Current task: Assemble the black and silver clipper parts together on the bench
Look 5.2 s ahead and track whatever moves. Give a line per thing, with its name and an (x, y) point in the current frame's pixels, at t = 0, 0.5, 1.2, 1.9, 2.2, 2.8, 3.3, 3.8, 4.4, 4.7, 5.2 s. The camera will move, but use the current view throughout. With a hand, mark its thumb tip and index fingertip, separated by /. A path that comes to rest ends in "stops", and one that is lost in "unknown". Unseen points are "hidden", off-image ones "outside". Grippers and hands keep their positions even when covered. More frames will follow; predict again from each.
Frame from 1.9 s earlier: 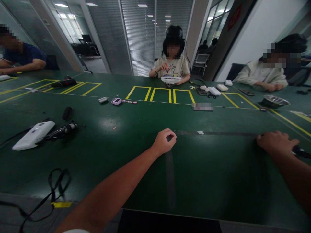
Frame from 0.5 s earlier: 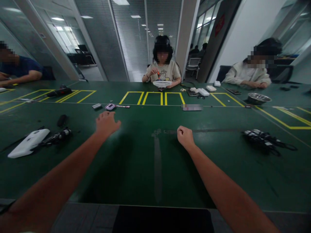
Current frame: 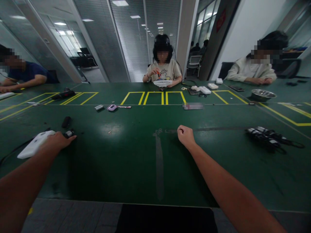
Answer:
black cylindrical clipper body with silver end: hidden hidden (158, 124) (162, 129) (161, 129) (159, 128) (157, 127) (165, 131) (168, 134) (166, 132) (164, 130)
right hand: (180, 130)/(178, 134) (180, 130)/(178, 134) (177, 130)/(173, 125) (164, 133)/(163, 126) (165, 133)/(165, 126) (170, 133)/(168, 132) (174, 131)/(171, 130) (175, 132)/(173, 131) (175, 133)/(172, 129) (171, 131)/(168, 128) (170, 131)/(167, 126)

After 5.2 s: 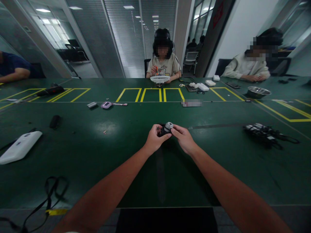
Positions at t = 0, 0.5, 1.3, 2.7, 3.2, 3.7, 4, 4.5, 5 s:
black cylindrical clipper body with silver end: (166, 129) (165, 130) (165, 129) (173, 131) (173, 132) (174, 132) (173, 132) (170, 136) (168, 138)
left hand: (171, 135)/(163, 129) (171, 135)/(165, 126) (167, 131)/(165, 122) unknown
right hand: (171, 130)/(168, 125) (170, 131)/(168, 122) (167, 130)/(164, 123) (170, 130)/(168, 130) (170, 132)/(168, 132) (170, 132)/(168, 132) (170, 131)/(168, 133) (166, 138)/(164, 136) (165, 142)/(164, 138)

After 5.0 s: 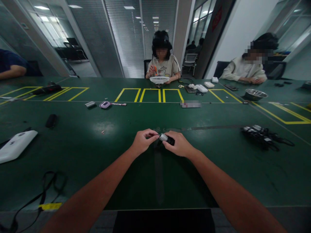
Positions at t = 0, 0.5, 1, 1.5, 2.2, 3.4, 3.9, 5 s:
black cylindrical clipper body with silver end: (167, 139) (167, 139) (166, 140) (169, 135) (161, 133) (233, 131) (235, 126) hidden
left hand: (159, 136)/(158, 135) (159, 136)/(159, 135) (158, 135)/(159, 134) (161, 138)/(163, 134) (164, 144)/(165, 142) (156, 141)/(159, 141) stops
right hand: (164, 143)/(163, 139) (164, 143)/(163, 139) (164, 143)/(162, 139) (166, 139)/(165, 134) (166, 136)/(163, 128) (232, 132)/(231, 130) (232, 126)/(236, 127) (233, 125)/(233, 127)

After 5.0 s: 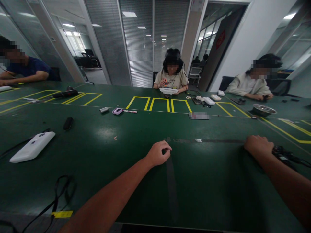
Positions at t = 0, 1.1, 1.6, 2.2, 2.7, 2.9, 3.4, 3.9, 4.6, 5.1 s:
black cylindrical clipper body with silver end: hidden (268, 157) (268, 157) (268, 157) (268, 157) (268, 157) (260, 152) (248, 142) (187, 147) (193, 151)
left hand: (170, 151)/(172, 151) (172, 146)/(173, 146) (174, 146)/(172, 149) (173, 146)/(172, 149) (172, 146)/(172, 149) (173, 147)/(172, 150) (171, 146)/(170, 151) (172, 147)/(171, 150) (178, 152)/(177, 149) (177, 150)/(179, 149)
right hand: (247, 141)/(246, 143) (186, 148)/(184, 152) (185, 149)/(183, 154) (184, 150)/(183, 154) (225, 141)/(225, 136) (248, 148)/(255, 145) (253, 151)/(261, 146) (239, 142)/(245, 134) (184, 151)/(180, 138) (186, 155)/(182, 141)

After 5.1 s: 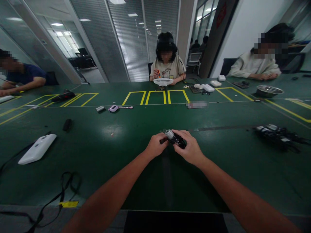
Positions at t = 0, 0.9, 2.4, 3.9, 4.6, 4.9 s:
black cylindrical clipper body with silver end: (176, 139) (176, 137) (172, 136) (170, 137) (169, 141) (167, 142)
left hand: (170, 141)/(171, 139) (170, 140)/(172, 137) (170, 139)/(170, 132) (164, 141)/(172, 130) (171, 143)/(173, 136) (169, 139)/(172, 139)
right hand: (176, 144)/(172, 131) (177, 142)/(173, 130) (174, 141)/(172, 127) (173, 140)/(172, 131) (173, 144)/(172, 138) (172, 146)/(170, 140)

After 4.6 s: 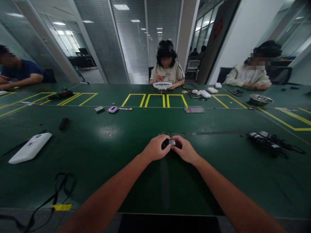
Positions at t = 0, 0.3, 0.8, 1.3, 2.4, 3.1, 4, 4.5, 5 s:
right hand: (172, 147)/(171, 140) (171, 149)/(169, 142) (170, 149)/(169, 142) (177, 146)/(174, 140) (242, 138)/(240, 138) (178, 134)/(174, 132) (178, 144)/(176, 141) stops

